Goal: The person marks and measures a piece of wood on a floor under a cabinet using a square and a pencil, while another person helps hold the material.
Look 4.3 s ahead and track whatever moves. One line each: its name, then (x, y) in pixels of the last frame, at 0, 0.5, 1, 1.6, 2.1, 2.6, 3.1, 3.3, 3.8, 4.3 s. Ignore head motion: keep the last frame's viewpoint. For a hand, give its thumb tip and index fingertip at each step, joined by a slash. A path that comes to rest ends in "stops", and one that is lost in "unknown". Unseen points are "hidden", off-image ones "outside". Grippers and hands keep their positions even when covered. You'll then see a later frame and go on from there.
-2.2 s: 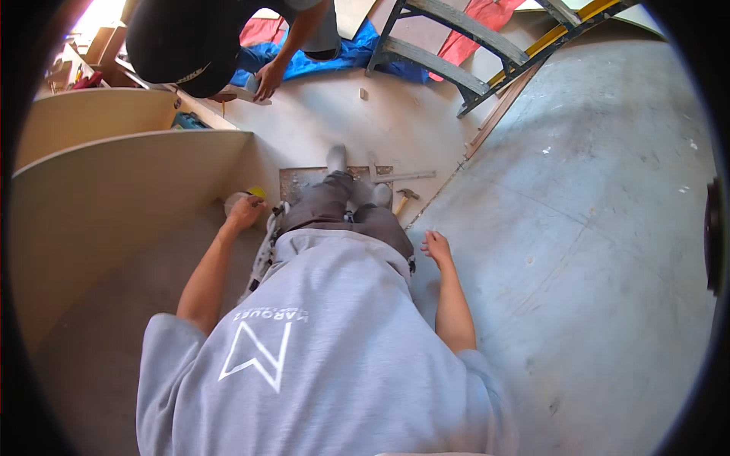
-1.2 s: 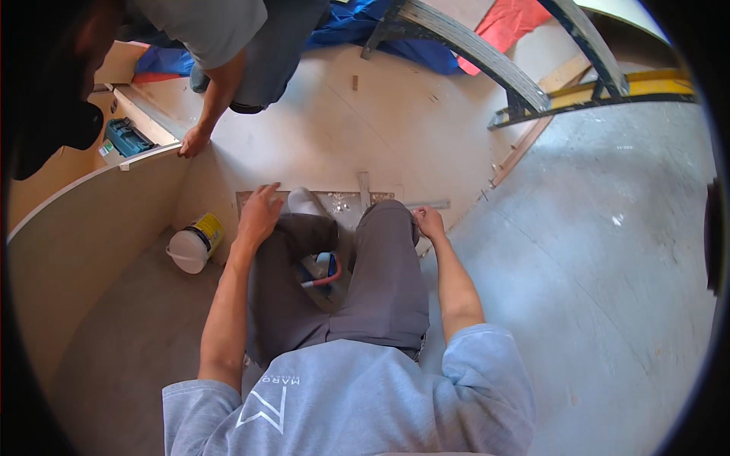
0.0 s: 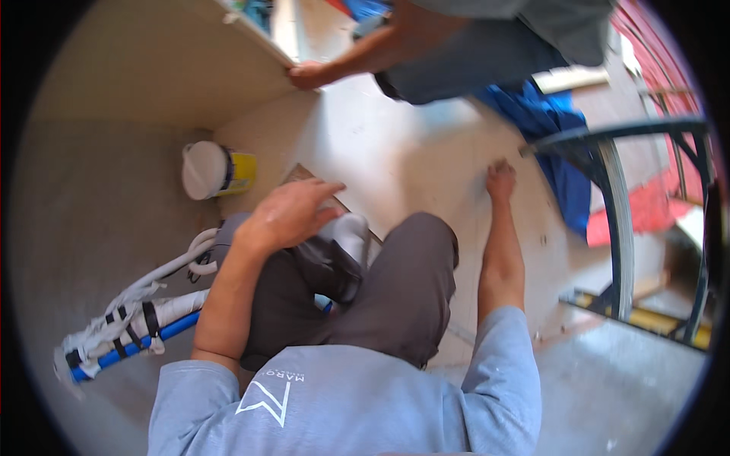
left hand: (335, 211)/(339, 186) (328, 232)/(335, 202) (326, 228)/(339, 197) (326, 226)/(337, 194) (325, 234)/(334, 203) (335, 233)/(344, 202) (317, 245)/(324, 215) (340, 241)/(352, 209) (334, 245)/(344, 214) (332, 244)/(345, 214)
right hand: (487, 165)/(499, 157) (465, 169)/(470, 163) (465, 206)/(466, 202) (424, 233)/(425, 223) (396, 203)/(395, 196) (424, 179)/(422, 174) (433, 148)/(429, 144) (403, 160)/(401, 153) (389, 197)/(386, 192) (468, 233)/(466, 230)

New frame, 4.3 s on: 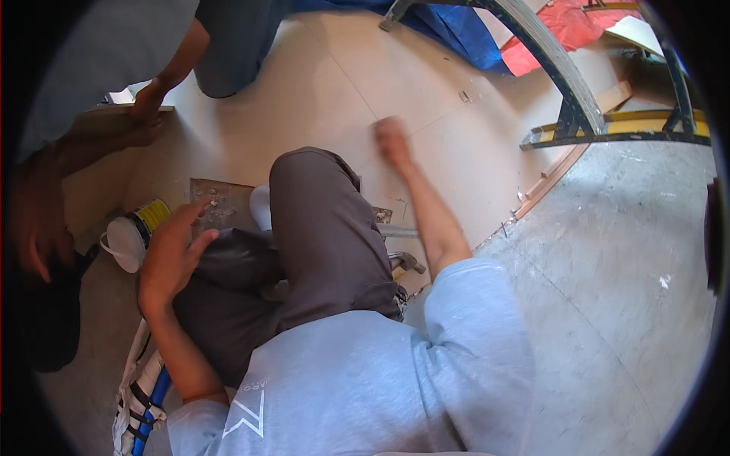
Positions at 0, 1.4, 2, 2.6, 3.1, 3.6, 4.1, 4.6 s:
small wooden block: hidden (351, 101) (234, 176) hidden hidden (251, 126) hidden hidden
left hand: (212, 236)/(206, 201) (221, 219)/(210, 191) (249, 187)/(242, 173) (244, 232)/(231, 198) (202, 175)/(197, 170) (254, 127)/(252, 133) (192, 140)/(196, 146) (181, 133)/(184, 135)
right hand: (379, 135)/(375, 133) (351, 95)/(355, 85) (266, 193)/(245, 120) (522, 30)/(542, 12) (516, 48)/(522, 27) (524, 56)/(532, 32) (522, 63)/(533, 39) (527, 65)/(543, 41)

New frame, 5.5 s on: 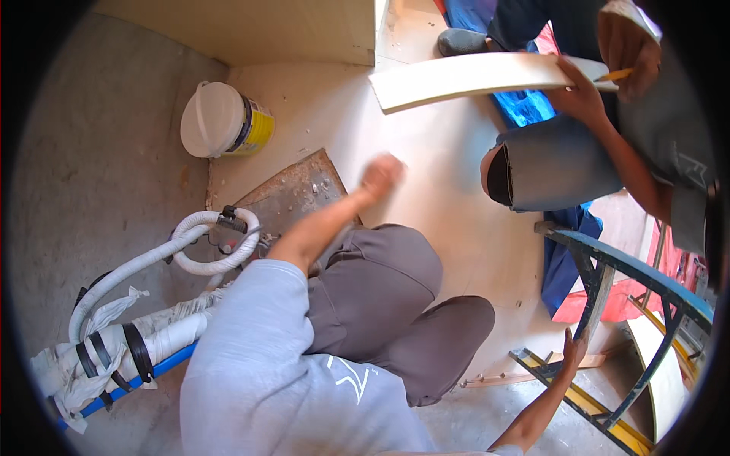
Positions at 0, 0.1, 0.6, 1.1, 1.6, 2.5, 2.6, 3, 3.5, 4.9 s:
small wooden block: hidden (413, 181) (396, 94) (370, 72) (364, 81) (357, 86) (344, 91) (366, 93) (394, 97) (353, 186)
left hand: (392, 163)/(390, 167) (410, 183)/(408, 186) (397, 96)/(395, 95) (373, 72)/(371, 72) (363, 79)/(355, 81) (360, 86)/(351, 88) (350, 92)/(342, 93) (356, 102)/(346, 106) (399, 97)/(388, 103) (401, 144)/(416, 112)

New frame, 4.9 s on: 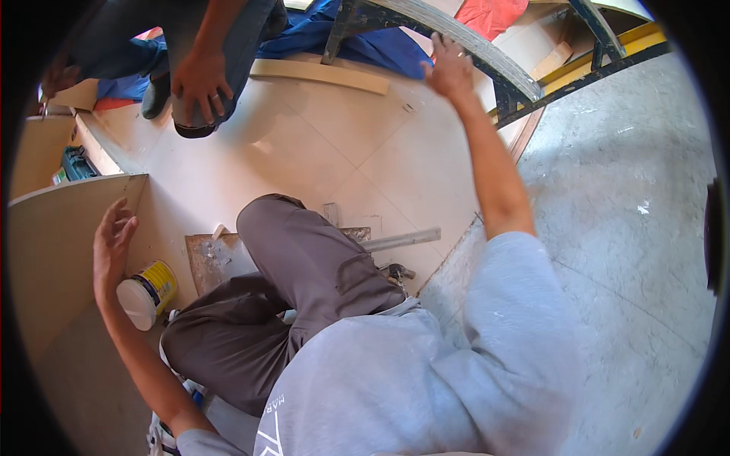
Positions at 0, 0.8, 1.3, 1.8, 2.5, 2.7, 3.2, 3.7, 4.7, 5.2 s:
left hand: (132, 220)/(125, 201) (186, 233)/(175, 204) (218, 236)/(203, 211) (255, 232)/(238, 216) (268, 235)/(255, 213) (267, 245)/(253, 224) (248, 256)/(241, 223) (247, 258)/(241, 224) (263, 251)/(250, 227) (269, 254)/(257, 231)
right hand: (421, 62)/(433, 35) (334, 201)/(337, 187) (398, 204)/(399, 183) (399, 208)/(396, 185) (403, 202)/(400, 182) (401, 206)/(399, 185) (391, 206)/(393, 187) (388, 208)/(391, 188) (396, 204)/(397, 186) (373, 190)/(377, 184)

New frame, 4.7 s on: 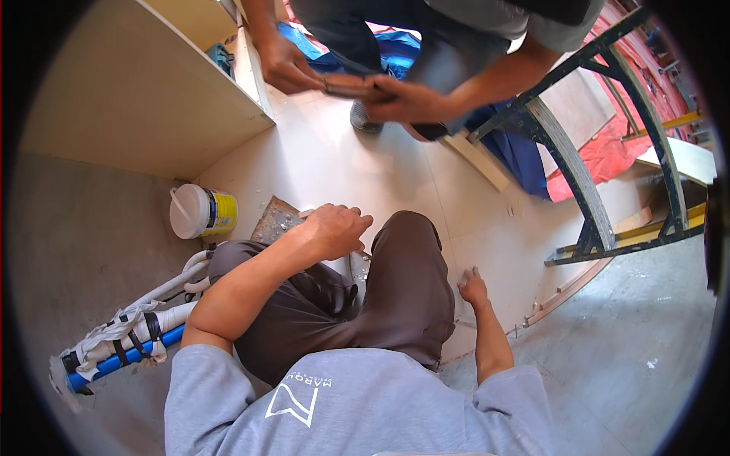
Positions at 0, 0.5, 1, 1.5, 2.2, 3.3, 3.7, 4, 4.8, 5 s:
left hand: (360, 249)/(361, 224) (364, 254)/(365, 231) (275, 134)/(277, 132) (293, 150)/(294, 142) (281, 188)/(278, 179) (355, 243)/(356, 221) (344, 252)/(356, 223) stops
right hand: (458, 285)/(467, 271) (450, 262)/(454, 260) (447, 226)/(445, 233) (467, 312)/(470, 311) (459, 272)/(464, 272) (479, 216)/(482, 208) (438, 279)/(443, 266) (442, 292)/(451, 276) (446, 286)/(459, 271) (445, 287)/(458, 272)

